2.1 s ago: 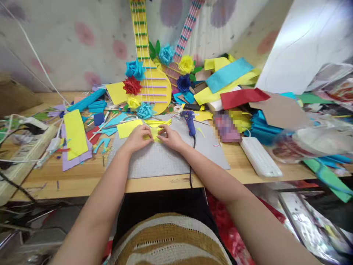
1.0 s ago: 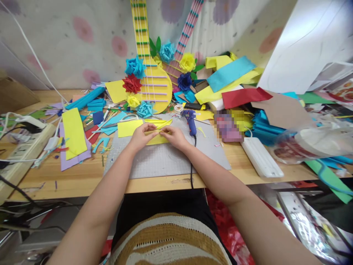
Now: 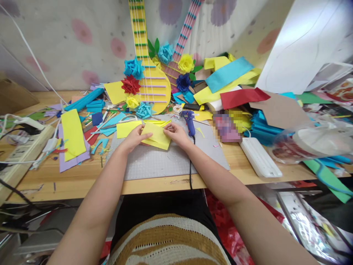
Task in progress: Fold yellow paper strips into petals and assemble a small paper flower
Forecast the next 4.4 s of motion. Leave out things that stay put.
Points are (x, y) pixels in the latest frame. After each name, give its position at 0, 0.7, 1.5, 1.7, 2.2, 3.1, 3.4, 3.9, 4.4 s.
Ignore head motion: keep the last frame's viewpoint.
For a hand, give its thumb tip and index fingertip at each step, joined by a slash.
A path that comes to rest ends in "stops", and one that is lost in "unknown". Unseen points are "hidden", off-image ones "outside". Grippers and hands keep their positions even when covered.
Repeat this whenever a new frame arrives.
creased yellow paper piece: (156, 136) (154, 139) (110, 121) stops
yellow paper rectangle: (127, 129) (127, 129) (127, 129) (135, 128) (134, 127) (130, 126) (131, 126) (133, 125) (134, 127)
left hand: (153, 135)/(150, 128) (146, 126)/(149, 128) unknown

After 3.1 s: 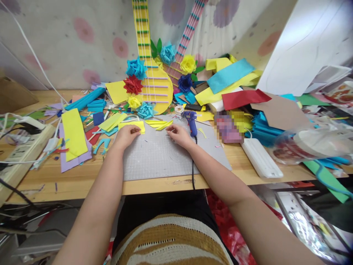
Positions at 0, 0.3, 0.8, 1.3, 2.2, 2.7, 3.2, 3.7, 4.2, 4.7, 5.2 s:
yellow paper rectangle: (133, 126) (134, 126) (136, 125) (137, 127) (137, 127) (130, 113) (163, 137) stops
left hand: (140, 133)/(140, 131) (139, 132)/(138, 130) (140, 133)/(139, 130) (133, 135)/(137, 130) (137, 131)/(130, 123) (133, 120)/(131, 120) (163, 145)/(161, 139) (153, 140)/(148, 142) (152, 139)/(144, 142) (151, 139)/(144, 141) (150, 139)/(154, 140)
right hand: (168, 132)/(166, 131) (168, 132)/(166, 131) (167, 133)/(165, 133) (167, 133)/(165, 133) (167, 134)/(165, 133) (167, 133)/(166, 125) (171, 140)/(170, 140) (169, 140)/(171, 136) (168, 138)/(169, 130) (170, 136)/(169, 131) (169, 135)/(168, 134)

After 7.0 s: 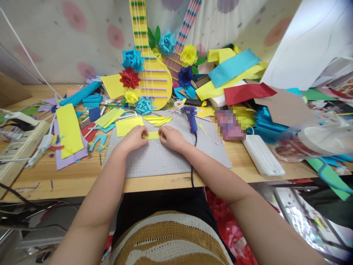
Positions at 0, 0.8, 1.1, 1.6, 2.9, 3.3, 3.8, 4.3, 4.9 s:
yellow paper rectangle: (153, 135) (155, 135) (155, 134) (158, 132) (160, 126) stops
left hand: (144, 140)/(147, 137) (151, 138)/(149, 132) (151, 129)/(151, 134) (152, 134)/(151, 135) (153, 137)/(155, 135) (153, 137)/(154, 135) (153, 137)/(154, 135) (154, 134)/(154, 135) (156, 135)/(156, 134)

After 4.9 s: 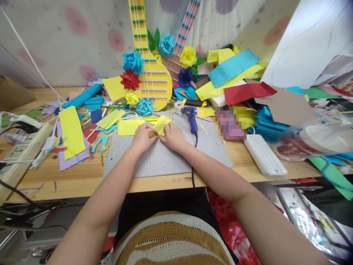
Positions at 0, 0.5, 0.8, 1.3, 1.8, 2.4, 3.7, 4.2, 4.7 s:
yellow paper rectangle: (161, 125) (161, 125) (161, 125) (160, 128) (162, 129) (162, 129) (161, 128) (161, 128) (163, 132)
left hand: (157, 136)/(157, 135) (158, 136)/(157, 135) (156, 137)/(157, 135) (150, 135)/(154, 135) (160, 139)/(162, 140) (160, 137)/(160, 136) (160, 138)/(161, 136) (151, 136)/(160, 136) (149, 137)/(159, 126)
right hand: (160, 135)/(164, 130) (166, 132)/(165, 130) (165, 134)/(164, 129) (168, 133)/(162, 134) (167, 136)/(164, 136) (168, 136)/(165, 136) (163, 138)/(164, 136) (163, 139)/(164, 136) (173, 133)/(166, 127)

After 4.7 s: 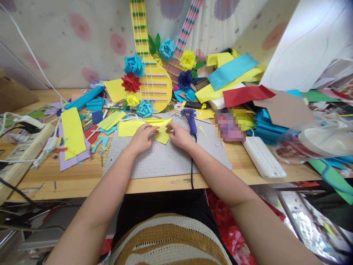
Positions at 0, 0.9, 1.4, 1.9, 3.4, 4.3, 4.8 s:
left hand: (148, 139)/(159, 128) (150, 137)/(157, 125) (151, 141)/(162, 125) (158, 143)/(161, 119) (159, 140)/(160, 131) (163, 138)/(162, 137) (162, 138)/(162, 137)
right hand: (173, 135)/(166, 128) (162, 140)/(161, 133) (165, 136)/(165, 134) (167, 135)/(164, 128) (165, 135)/(164, 131) (166, 136)/(165, 135) (171, 134)/(166, 134)

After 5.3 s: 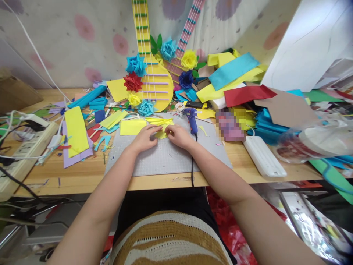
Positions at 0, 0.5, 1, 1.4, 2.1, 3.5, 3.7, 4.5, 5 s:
left hand: (155, 139)/(162, 128) (162, 143)/(166, 128) (155, 139)/(163, 127) (156, 135)/(163, 129) (162, 135)/(165, 128) (163, 136)/(164, 135) stops

